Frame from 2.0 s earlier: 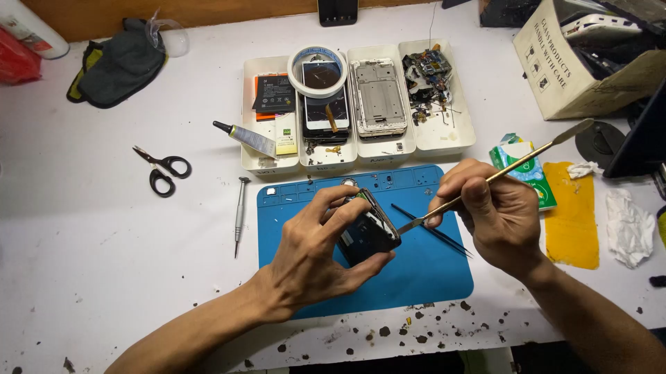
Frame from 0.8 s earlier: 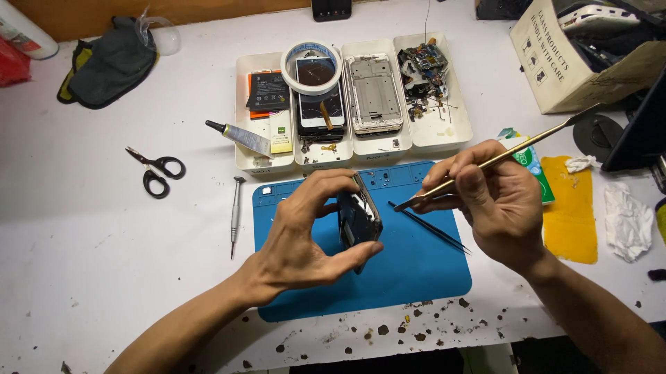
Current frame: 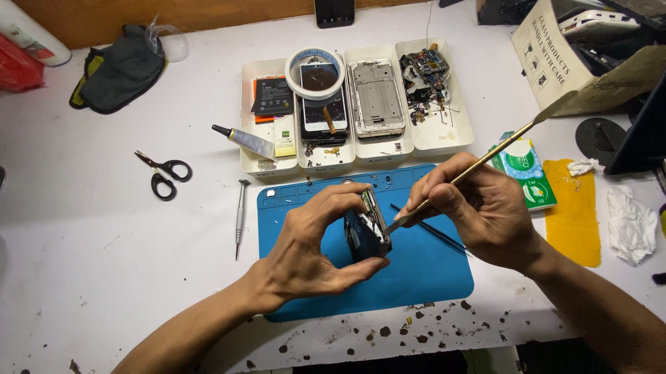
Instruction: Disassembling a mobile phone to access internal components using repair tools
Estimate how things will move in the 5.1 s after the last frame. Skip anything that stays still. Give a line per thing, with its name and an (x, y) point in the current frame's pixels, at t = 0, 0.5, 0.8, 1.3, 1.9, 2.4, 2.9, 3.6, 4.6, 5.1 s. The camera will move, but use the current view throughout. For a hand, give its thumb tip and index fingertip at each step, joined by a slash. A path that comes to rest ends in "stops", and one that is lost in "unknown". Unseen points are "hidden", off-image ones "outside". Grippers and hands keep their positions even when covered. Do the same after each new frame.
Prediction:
black mobile phone: (367, 228) (368, 229) (368, 230) (368, 231) (362, 221) (360, 228) (356, 225) (353, 217) (358, 221) (366, 223)
gold double-ended metal pry tool: (483, 161) (482, 159) (478, 162) (468, 158) (463, 153) (466, 167) (444, 167) (407, 225) (435, 203) (484, 185)
left hand: (384, 263)/(366, 209) (384, 264)/(366, 210) (385, 266)/(367, 214) (385, 265)/(368, 217) (379, 254)/(361, 194) (367, 212)/(346, 185) (356, 199)/(335, 180) (357, 207)/(327, 186) (364, 226)/(341, 187) (372, 240)/(354, 191)
right hand: (437, 196)/(427, 195) (437, 199)/(425, 196) (432, 203)/(419, 197) (424, 200)/(411, 199) (432, 178)/(418, 186) (439, 184)/(426, 192) (433, 181)/(413, 202) (382, 246)/(375, 231) (416, 211)/(398, 228) (471, 184)/(430, 201)

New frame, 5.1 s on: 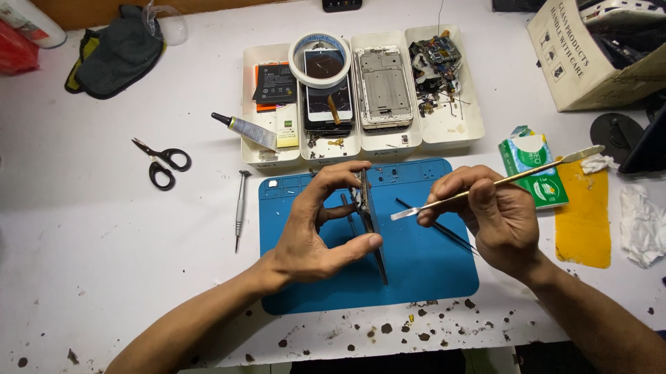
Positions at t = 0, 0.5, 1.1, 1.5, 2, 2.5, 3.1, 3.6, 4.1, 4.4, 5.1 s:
black mobile phone: (370, 220) (376, 226) (379, 234) (382, 235) (383, 235) (384, 233) (382, 231) (381, 221) (372, 228) (372, 233) (306, 239)
gold double-ended metal pry tool: (497, 183) (516, 184) (507, 185) (496, 186) (495, 181) (531, 225) (517, 320) (509, 273) (513, 199) (439, 215) (387, 243)
left hand: (377, 238)/(359, 187) (385, 260)/(376, 205) (386, 266)/(379, 210) (392, 269)/(383, 215) (394, 267)/(384, 208) (398, 264)/(383, 205) (397, 258)/(381, 200) (389, 239)/(374, 186) (380, 228)/(368, 191) (372, 217)/(357, 200) (289, 187)/(295, 202)
right hand: (484, 182)/(438, 198) (472, 203)/(451, 204) (468, 199)/(445, 205) (453, 199)/(435, 207) (457, 195)/(433, 204) (468, 223)/(435, 229) (453, 285)/(432, 261) (446, 265)/(424, 248) (475, 208)/(454, 216) (436, 204)/(411, 203) (396, 243)/(387, 232)

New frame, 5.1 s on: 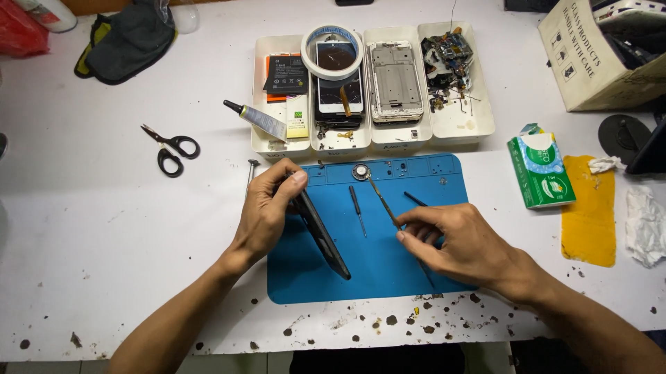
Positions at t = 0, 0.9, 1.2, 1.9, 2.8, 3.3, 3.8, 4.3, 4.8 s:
black mobile phone: (316, 226) (297, 239) (314, 239) (380, 225) (381, 221) (388, 225) stops
gold double-ended metal pry tool: (401, 230) (325, 233) (338, 231) stops
left hand: (301, 174)/(306, 190) (278, 178)/(288, 193) (297, 181)/(305, 194) (345, 126)/(357, 114) (388, 221)/(385, 158) (395, 234)/(396, 166) (397, 238)/(400, 169) stops
right hand: (405, 234)/(396, 224) (330, 228)/(327, 227) (332, 224)/(326, 221) (382, 262)/(372, 198) (390, 238)/(387, 189) (394, 223)/(398, 166) (397, 229)/(408, 161) stops

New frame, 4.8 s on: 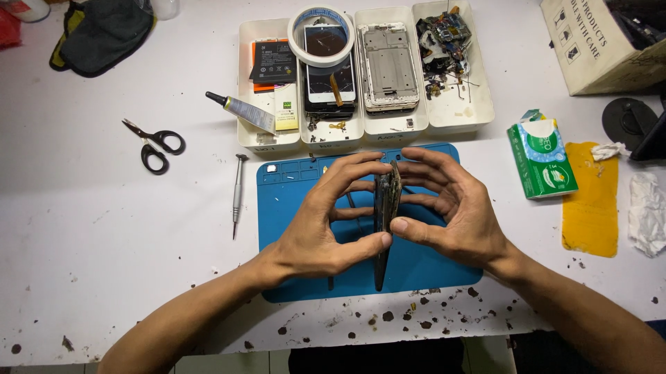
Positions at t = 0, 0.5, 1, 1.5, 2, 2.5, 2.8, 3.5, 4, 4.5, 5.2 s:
black mobile phone: (385, 223) (383, 224) (381, 223) (380, 223) (379, 226) (371, 232) (297, 223) (268, 212) (285, 216) (336, 208) (335, 208)
gold double-ended metal pry tool: (329, 228) (329, 228) (329, 228) (329, 228) (329, 228) (329, 228) (329, 228) (321, 235) (365, 238) (486, 178) (445, 217)
left hand: (388, 239)/(391, 169) (387, 240)/(389, 182) (386, 232)/(387, 176) (388, 224)/(383, 173) (388, 211)/(388, 179) (379, 210)/(378, 177) (299, 185)/(291, 149) (256, 178)/(247, 149) (283, 182)/(273, 152) (343, 178)/(333, 154) (339, 183)/(327, 157)
right hand: (394, 230)/(405, 151) (390, 235)/(398, 161) (391, 226)/(393, 166) (386, 249)/(394, 157) (384, 265)/(391, 163) (382, 265)/(382, 166) (371, 225)/(354, 205) (326, 223)/(330, 216) (395, 197)/(380, 196) (434, 200)/(433, 188) (440, 221)/(415, 215)

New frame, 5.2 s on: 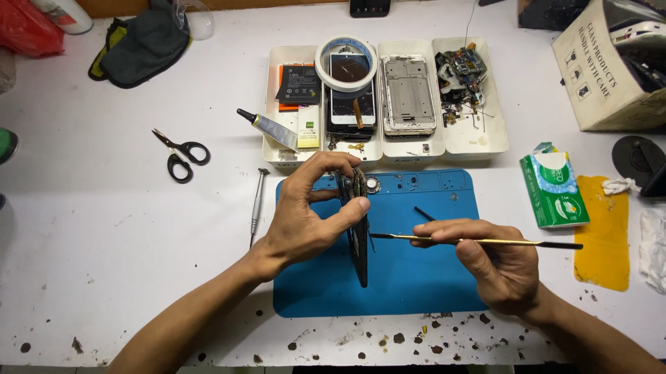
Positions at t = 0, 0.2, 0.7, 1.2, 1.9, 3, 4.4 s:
black mobile phone: (358, 225) (357, 226) (358, 228) (359, 231) (360, 231) (361, 230) (345, 224)
gold double-ended metal pry tool: (476, 241) (474, 244) (472, 259) (470, 279) (460, 310) (462, 333) (469, 264)
left hand: (363, 202)/(353, 177) (364, 201)/(354, 176) (366, 204)/(354, 178) (367, 210)/(358, 181) (368, 221)/(359, 185) (371, 223)/(362, 186) (350, 215)/(335, 182)
right hand: (459, 244)/(435, 237) (456, 248)/(432, 241) (448, 262)/(426, 252) (444, 278)/(418, 267) (419, 297)/(402, 279) (421, 312)/(395, 290) (435, 263)/(417, 249)

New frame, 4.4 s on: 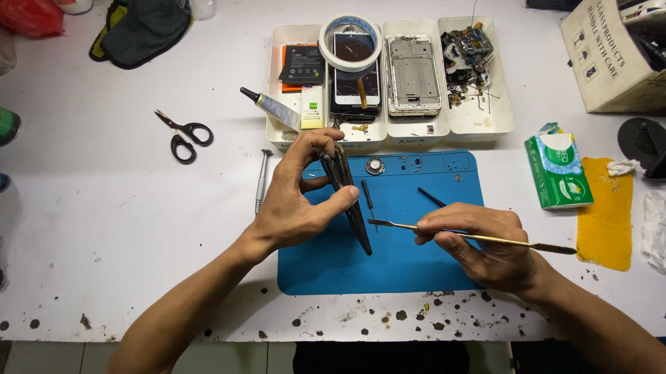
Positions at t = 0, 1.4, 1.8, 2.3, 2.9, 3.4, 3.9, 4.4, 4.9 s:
black mobile phone: (348, 199) (371, 196) (373, 197) (378, 198) (373, 195) (373, 194) (376, 196) (385, 199) (382, 197)
gold double-ended metal pry tool: (471, 236) (474, 266) (463, 285) (447, 295) (489, 260) (485, 266) (480, 269) (460, 271) (449, 251)
left hand: (353, 190)/(338, 157) (382, 208)/(370, 156) (381, 208)/(376, 161) (382, 210)/(379, 166) (379, 203)/(373, 160) (378, 203)/(370, 160) (382, 208)/(377, 164) (392, 217)/(388, 169) (382, 209)/(388, 167)
right hand: (437, 237)/(419, 225) (431, 262)/(414, 241) (412, 271)/(404, 248) (398, 278)/(402, 256) (446, 263)/(425, 242) (445, 268)/(421, 245) (438, 267)/(416, 246) (413, 263)/(408, 247) (405, 252)/(405, 241)

